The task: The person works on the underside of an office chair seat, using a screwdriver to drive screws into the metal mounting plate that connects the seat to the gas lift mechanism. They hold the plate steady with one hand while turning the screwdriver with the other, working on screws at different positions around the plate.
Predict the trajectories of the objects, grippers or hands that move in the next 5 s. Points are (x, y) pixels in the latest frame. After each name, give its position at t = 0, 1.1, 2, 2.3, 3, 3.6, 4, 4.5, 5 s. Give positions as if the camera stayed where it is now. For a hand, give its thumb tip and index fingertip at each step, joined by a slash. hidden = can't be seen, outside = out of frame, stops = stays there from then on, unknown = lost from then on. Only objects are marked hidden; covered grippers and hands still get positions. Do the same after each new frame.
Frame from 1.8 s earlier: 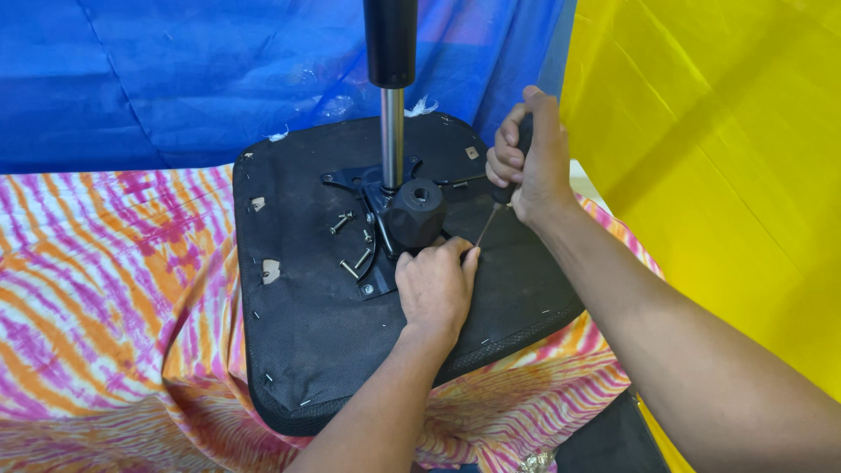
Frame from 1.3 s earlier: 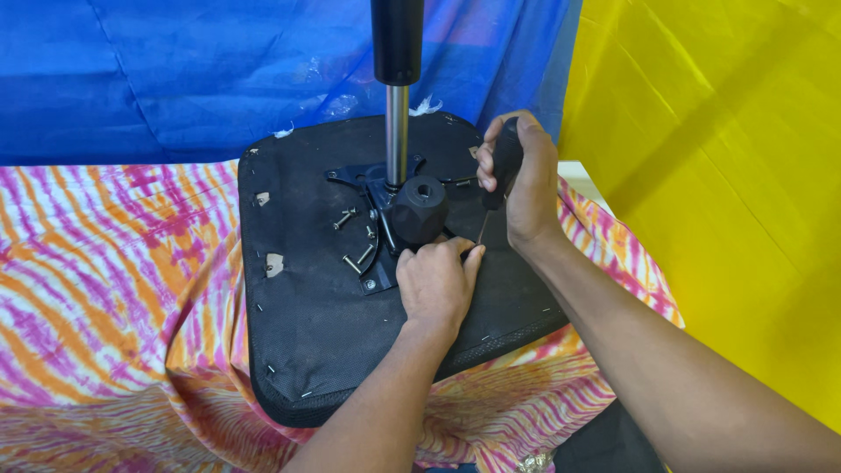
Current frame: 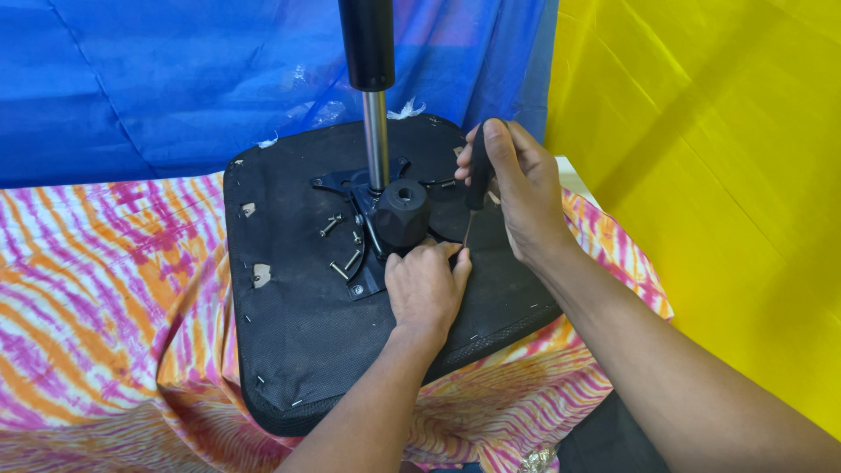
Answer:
black-handled screwdriver: (476, 196) (521, 200) (593, 288) (599, 292) (596, 291) (606, 316) (612, 338) (607, 274) (561, 280)
black office chair seat with gas lift: (386, 230) (386, 230) (386, 234) (381, 234) (392, 233) (400, 232) (406, 235) (411, 236) (402, 235)
left hand: (468, 253)/(455, 250) (472, 255)/(455, 254) (453, 234)/(443, 259) (415, 225)/(425, 254) (387, 115)/(386, 144) (393, 99)/(396, 136) (400, 100)/(397, 140) (350, 128)/(354, 143) (335, 249)/(307, 260)
right hand: (496, 127)/(470, 140) (542, 149)/(537, 164) (550, 248)/(563, 263) (565, 243)/(573, 258) (547, 257)/(567, 267) (545, 288)/(569, 288) (551, 313)/(565, 318) (536, 258)/(548, 268) (496, 251)/(509, 257)

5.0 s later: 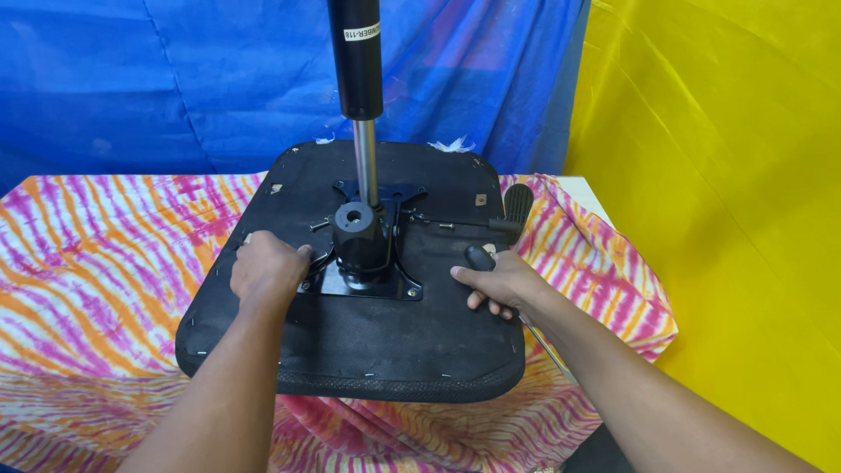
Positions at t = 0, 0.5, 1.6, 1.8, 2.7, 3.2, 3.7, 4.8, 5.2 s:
black-handled screwdriver: (518, 310) (519, 316) (547, 305) (548, 304) (521, 248) (517, 244) (527, 204) (510, 189) (507, 188)
left hand: (309, 251)/(286, 257) (303, 183)/(293, 190) (494, 244)/(489, 237) (489, 240)/(482, 234) (487, 253)/(486, 245) (488, 254)/(476, 245) (494, 252)/(481, 245) (490, 247)/(481, 240) (490, 251)/(486, 238)
right hand: (455, 272)/(472, 279) (465, 269)/(479, 283) (507, 254)/(518, 274) (508, 254)/(516, 268) (496, 245)/(495, 239) (482, 239)/(497, 246) (524, 135)/(525, 174) (506, 136)/(508, 155) (500, 135)/(503, 156)

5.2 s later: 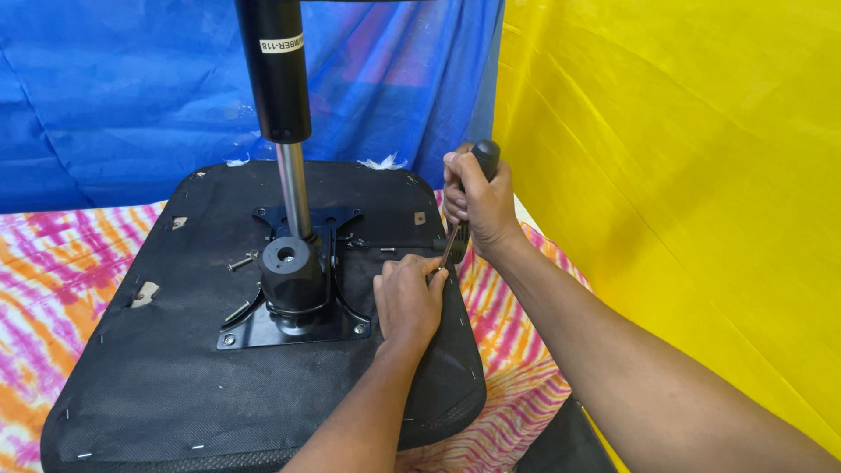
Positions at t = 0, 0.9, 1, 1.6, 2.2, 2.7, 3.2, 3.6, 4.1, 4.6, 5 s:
right hand: (451, 155)/(456, 177) (460, 139)/(463, 173) (459, 138)/(462, 172) (466, 133)/(464, 170) (470, 135)/(459, 176) (488, 143)/(481, 144) (485, 142)/(454, 153) (444, 158)/(464, 161) (491, 152)/(469, 159) (504, 148)/(479, 163) (511, 151)/(478, 163)

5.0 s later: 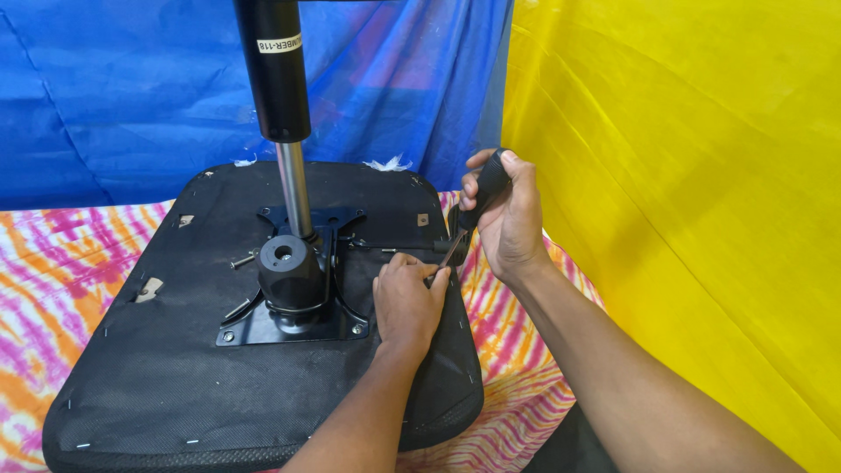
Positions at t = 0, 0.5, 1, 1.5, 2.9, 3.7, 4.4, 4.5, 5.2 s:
left hand: (449, 270)/(436, 266) (446, 276)/(438, 267) (443, 277)/(437, 267) (422, 273)/(426, 257) (422, 273)/(433, 272) (432, 274)/(430, 266) stops
right hand: (511, 151)/(478, 163) (454, 160)/(451, 169) (452, 159)/(462, 167) (503, 151)/(465, 167) (500, 152)/(459, 162) (468, 151)/(454, 167) (444, 165)/(469, 180) (442, 168)/(473, 183) (483, 148)/(446, 170)

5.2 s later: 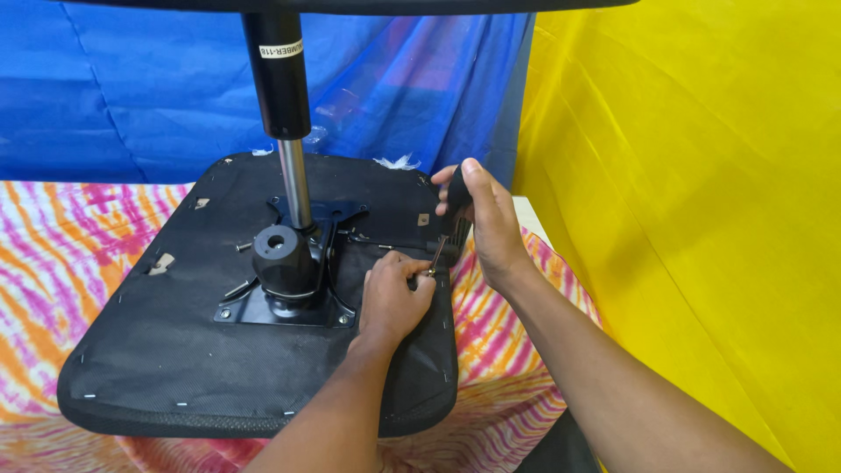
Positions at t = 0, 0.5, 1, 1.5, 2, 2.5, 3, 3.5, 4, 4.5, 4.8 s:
right hand: (472, 162)/(438, 180) (470, 157)/(456, 175) (484, 157)/(443, 173) (453, 161)/(452, 175) (458, 162)/(447, 188) (467, 159)/(451, 186) (467, 155)/(451, 183) (491, 157)/(442, 180) (453, 170)/(467, 179) (469, 160)/(433, 174) (442, 173)/(456, 179)

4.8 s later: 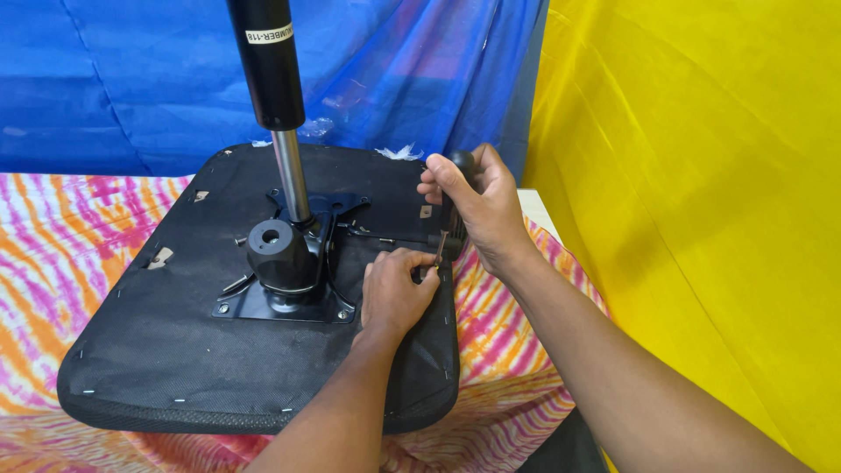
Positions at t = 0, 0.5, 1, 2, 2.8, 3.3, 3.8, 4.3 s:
right hand: (438, 160)/(453, 167) (452, 144)/(443, 161) (440, 166)/(459, 167) (428, 161)/(449, 169) (467, 146)/(432, 163) (424, 170)/(437, 180) (467, 142)/(429, 161) (434, 155)/(451, 169)

